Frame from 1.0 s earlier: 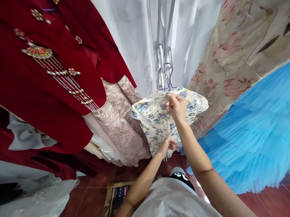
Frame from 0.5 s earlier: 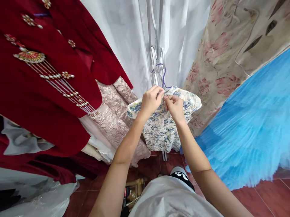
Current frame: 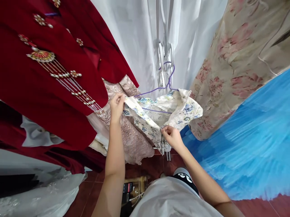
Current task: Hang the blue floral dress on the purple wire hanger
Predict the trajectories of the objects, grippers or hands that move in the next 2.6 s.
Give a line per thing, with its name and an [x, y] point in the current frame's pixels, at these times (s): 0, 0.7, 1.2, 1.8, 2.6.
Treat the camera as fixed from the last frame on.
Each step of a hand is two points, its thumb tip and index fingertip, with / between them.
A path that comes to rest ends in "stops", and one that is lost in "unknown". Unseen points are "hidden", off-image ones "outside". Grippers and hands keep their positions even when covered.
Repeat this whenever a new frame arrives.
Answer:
blue floral dress: [161, 119] [163, 155] [181, 154] [175, 145] [176, 127]
purple wire hanger: [166, 94] [166, 94] [166, 94] [166, 94] [180, 92]
left hand: [126, 94]/[125, 96] [171, 139]/[171, 139] [160, 145]/[158, 150] [143, 135]/[143, 130] [150, 113]/[151, 115]
right hand: [162, 129]/[163, 133] [168, 146]/[168, 148] [210, 136]/[209, 137] [216, 126]/[214, 128] [205, 97]/[205, 100]

